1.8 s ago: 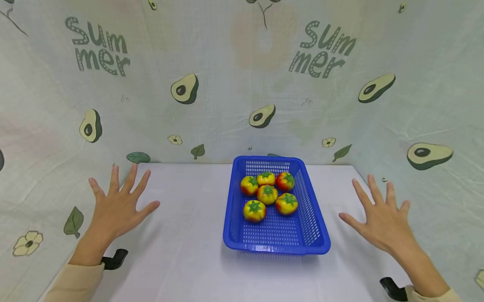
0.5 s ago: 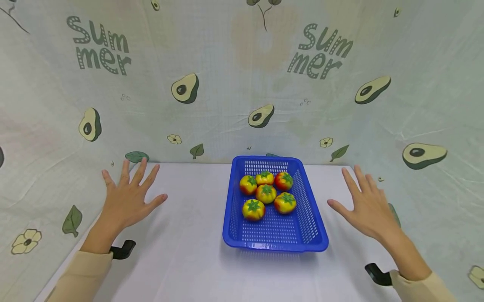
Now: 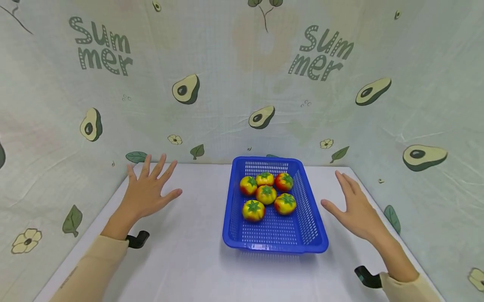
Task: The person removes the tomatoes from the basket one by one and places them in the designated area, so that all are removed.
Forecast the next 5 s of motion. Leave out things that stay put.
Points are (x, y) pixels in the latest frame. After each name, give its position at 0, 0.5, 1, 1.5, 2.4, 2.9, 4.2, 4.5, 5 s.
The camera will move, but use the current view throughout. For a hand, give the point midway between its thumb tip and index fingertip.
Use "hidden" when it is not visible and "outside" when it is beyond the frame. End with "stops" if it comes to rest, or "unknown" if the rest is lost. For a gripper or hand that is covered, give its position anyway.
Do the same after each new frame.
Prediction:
yellow-red tomato: (248, 186) (248, 186) (248, 186) (248, 186) (248, 186) (248, 186) (250, 184) (252, 183) (247, 172)
left hand: (177, 178) (203, 172) (227, 168) (251, 169) (261, 180) (257, 184) (255, 187) (256, 186) (251, 175)
right hand: (334, 189) (328, 193) (323, 197) (319, 202) (317, 210) stops

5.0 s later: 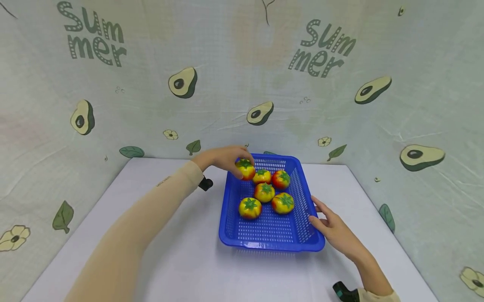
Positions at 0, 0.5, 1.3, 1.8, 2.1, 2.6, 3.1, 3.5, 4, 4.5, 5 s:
yellow-red tomato: (245, 170) (225, 160) (203, 169) (205, 172) stops
left hand: (249, 173) (228, 162) (206, 171) (208, 173) (208, 175) (210, 175) (210, 174) (211, 169) (225, 165) (246, 178) (256, 199)

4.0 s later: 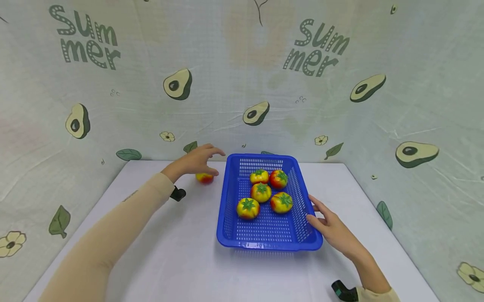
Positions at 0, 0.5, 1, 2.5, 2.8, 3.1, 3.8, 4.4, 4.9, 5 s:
yellow-red tomato: (248, 209) (248, 209) (248, 209) (249, 211) (250, 211) (249, 212) (250, 206) (239, 178) (218, 167) (215, 166)
left hand: (222, 166) (243, 179) (253, 199) (254, 215) (254, 216) (254, 217) (255, 210) (243, 182) (220, 169) (216, 168)

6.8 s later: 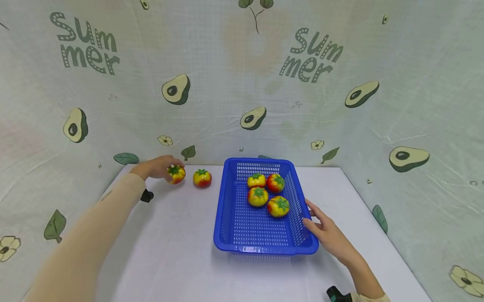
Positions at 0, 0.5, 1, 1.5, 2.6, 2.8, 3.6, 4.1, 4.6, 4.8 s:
left hand: (177, 175) (179, 178) (180, 178) (181, 178) (232, 173) (247, 178) (284, 201) (285, 207) (286, 209) (286, 212)

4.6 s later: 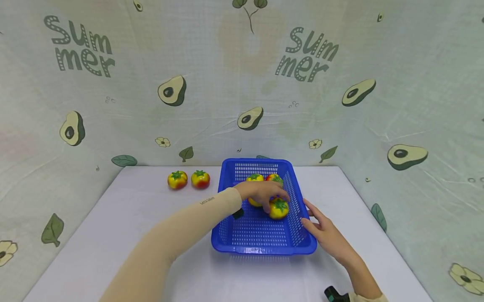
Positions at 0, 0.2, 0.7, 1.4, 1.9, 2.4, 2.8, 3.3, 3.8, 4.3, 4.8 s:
yellow-red tomato: (278, 209) (278, 210) (276, 202) (256, 184) (235, 173) (214, 167) (201, 165) (184, 168) (168, 172) (156, 175) (152, 179)
left hand: (284, 210) (284, 212) (281, 205) (258, 185) (237, 174) (215, 167) (199, 165) (182, 168) (166, 171) (154, 175) (149, 177)

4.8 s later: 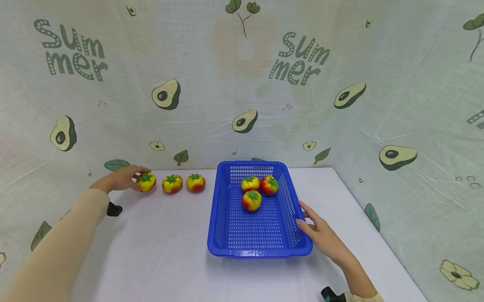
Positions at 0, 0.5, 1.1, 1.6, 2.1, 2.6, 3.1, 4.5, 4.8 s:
left hand: (143, 182) (143, 185) (144, 184) (149, 175) (180, 169) (214, 176) (239, 188) (253, 198) (252, 201)

